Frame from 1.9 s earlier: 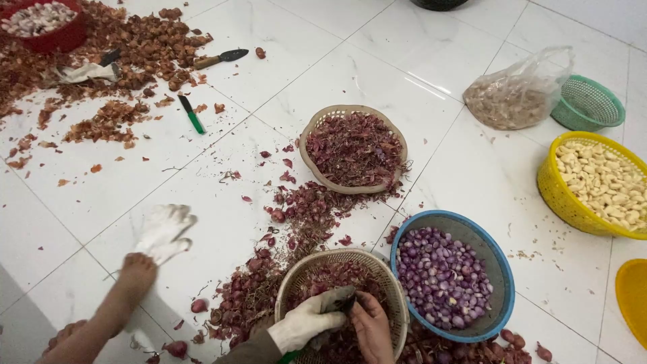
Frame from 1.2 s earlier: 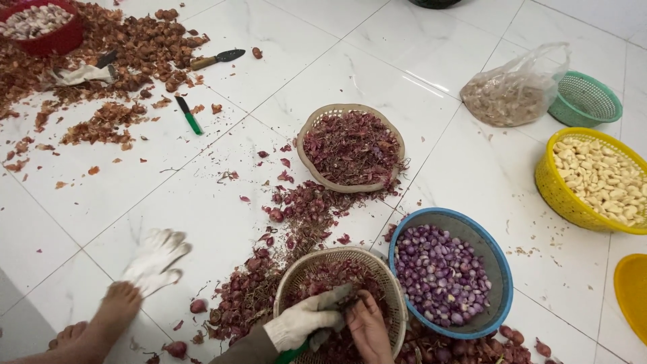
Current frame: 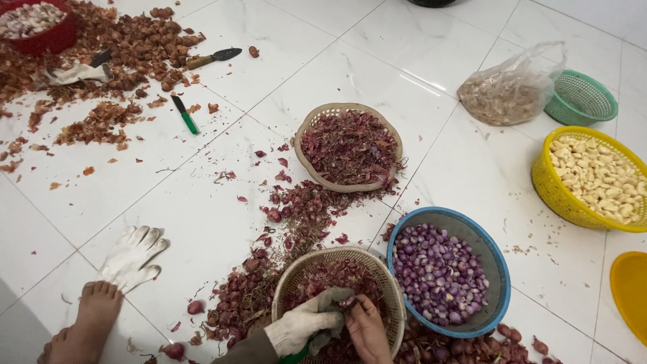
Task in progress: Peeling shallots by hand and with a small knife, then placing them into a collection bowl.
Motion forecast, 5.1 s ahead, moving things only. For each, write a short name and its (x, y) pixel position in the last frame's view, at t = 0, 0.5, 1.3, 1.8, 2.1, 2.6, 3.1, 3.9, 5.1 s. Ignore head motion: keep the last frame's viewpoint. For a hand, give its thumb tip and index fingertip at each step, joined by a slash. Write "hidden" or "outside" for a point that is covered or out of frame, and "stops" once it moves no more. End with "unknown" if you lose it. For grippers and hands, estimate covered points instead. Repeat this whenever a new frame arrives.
small green-handled knife: (311, 337) (314, 337) (308, 334) (310, 336) (310, 337) (314, 337) (302, 332) (289, 325) (288, 328)
left hand: (334, 321)/(349, 294) (331, 309)/(347, 292) (332, 308)/(341, 282) (334, 307)/(346, 291) (334, 311)/(346, 290) (337, 315)/(349, 294) (329, 308)/(334, 279) (315, 303)/(321, 268) (313, 305)/(321, 274)
right hand: (356, 304)/(353, 299) (356, 303)/(355, 298) (357, 301)/(354, 289) (357, 301)/(353, 291) (356, 301)/(354, 290) (355, 301)/(352, 294) (359, 304)/(355, 288) (311, 335)/(304, 325) (310, 326)/(307, 307)

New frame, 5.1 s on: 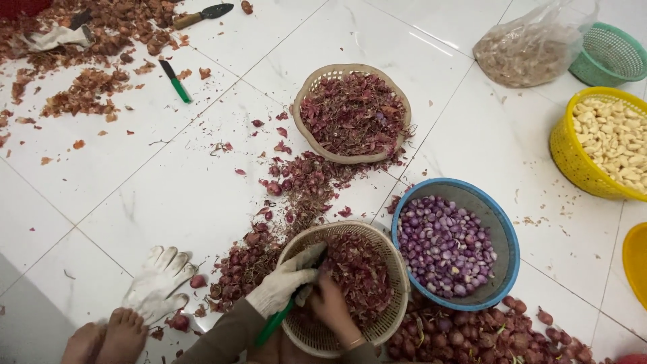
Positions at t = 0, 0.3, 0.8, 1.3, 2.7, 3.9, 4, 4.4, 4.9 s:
small green-handled knife: (290, 298) (295, 312) (299, 308) (303, 309) (278, 287) (312, 308) (312, 307) (312, 310) (304, 304)
small purple shallot: hidden (345, 260) (350, 268) (345, 269) hidden (356, 272) (355, 270) (350, 266) (350, 263)
left hand: (316, 277)/(324, 246) (325, 293)/(335, 258) (326, 296)/(339, 261) (331, 279)/(336, 268) (302, 251)/(308, 219) (339, 294)/(349, 272) (341, 291)/(349, 273) (341, 275)/(345, 267) (333, 280)/(336, 241)
right hand: (313, 295)/(310, 277) (355, 270)/(342, 270) (347, 276)/(348, 264) (344, 278)/(345, 268) (302, 274)/(296, 267) (355, 276)/(357, 266) (354, 277)/(356, 266) (353, 273)/(352, 253) (353, 272)/(352, 256)

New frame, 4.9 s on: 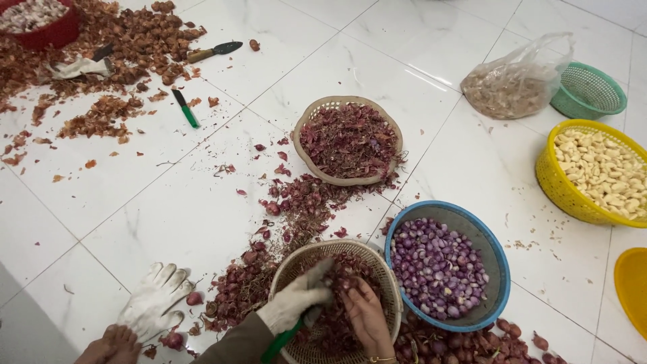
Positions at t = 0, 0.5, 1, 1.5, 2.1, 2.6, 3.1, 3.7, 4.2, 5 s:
small green-handled knife: (301, 321) (306, 317) (313, 322) (312, 320) (314, 316) (308, 321) (311, 324) (307, 318) (312, 315) (306, 320)
left hand: (330, 295)/(333, 259) (327, 286)/(332, 274) (338, 309)/(347, 278) (337, 309)/(349, 286) (337, 310)/(348, 286) (335, 304)/(343, 269) (337, 306)/(351, 276) (328, 288)/(335, 267) (339, 310)/(353, 288) (330, 295)/(340, 268)
right hand: (350, 291)/(349, 275) (347, 295)/(343, 287) (355, 291)/(351, 279) (357, 290)/(356, 279) (356, 290)/(355, 279) (355, 288)/(353, 274) (355, 290)/(355, 276) (356, 287)/(350, 272) (357, 292)/(359, 282) (356, 290)/(351, 277)

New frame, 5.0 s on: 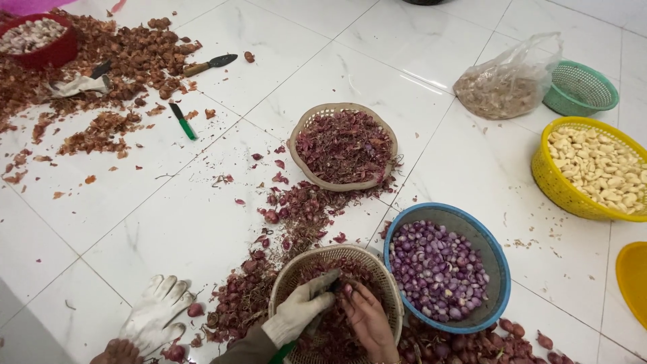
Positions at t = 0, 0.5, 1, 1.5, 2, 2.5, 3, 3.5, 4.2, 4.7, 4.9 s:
small green-handled knife: (305, 327) (305, 327) (299, 330) (294, 333) (306, 344) (310, 336) (299, 337) (304, 336) (306, 332) (303, 335) (308, 334)
small purple shallot: hidden hidden hidden (362, 295) (347, 289) (338, 296) (342, 291) stops
left hand: (328, 301)/(338, 274) (328, 301)/(335, 272) (323, 310)/(334, 273) (318, 304)/(326, 271) (329, 313)/(335, 280) (324, 293)/(331, 290) (323, 305)/(324, 273) (331, 309)/(337, 284) (332, 305)/(337, 290) (329, 317)/(338, 276) (335, 312)/(343, 282)
right hand: (356, 295)/(350, 283) (361, 293)/(357, 279) (356, 355)/(345, 324) (360, 302)/(358, 294) (354, 297)/(355, 283) (344, 297)/(344, 293) (350, 294)/(350, 287) (346, 297)/(346, 288) (343, 298)/(344, 285) (348, 293)/(344, 281) (346, 297)/(345, 287)

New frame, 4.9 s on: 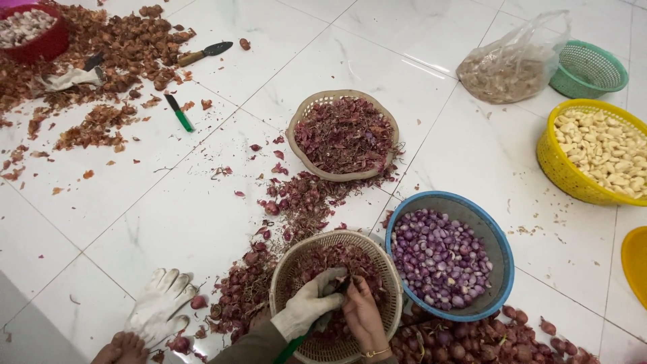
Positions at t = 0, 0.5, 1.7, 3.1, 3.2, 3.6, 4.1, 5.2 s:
left hand: (339, 302)/(347, 272) (330, 282)/(338, 274) (335, 297)/(343, 274) (336, 299)/(347, 273) stops

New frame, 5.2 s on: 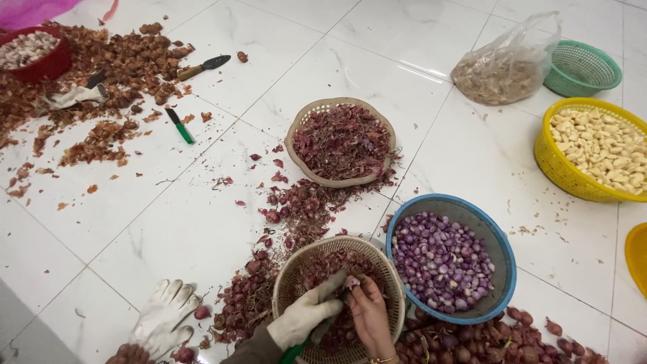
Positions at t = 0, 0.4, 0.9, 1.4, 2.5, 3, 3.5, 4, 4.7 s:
small green-handled knife: (312, 333) (309, 330) (313, 320) (310, 324) (308, 331) (306, 327) (309, 325) (295, 325) (294, 335)
left hand: (337, 309)/(345, 273) (334, 299)/(340, 270) (337, 302)/(343, 275) (333, 314)/(345, 276) (334, 305)/(341, 269) (329, 296)/(333, 270) (329, 294)/(334, 272) (313, 290)/(319, 264) (319, 307)/(327, 273)
right hand: (356, 287)/(356, 275) (356, 287)/(355, 274) (358, 288)/(355, 275) (353, 291)/(352, 274) (355, 290)/(353, 275) (356, 290)/(352, 273) (354, 293)/(350, 277) (374, 285)/(374, 273) (346, 330)/(348, 326)

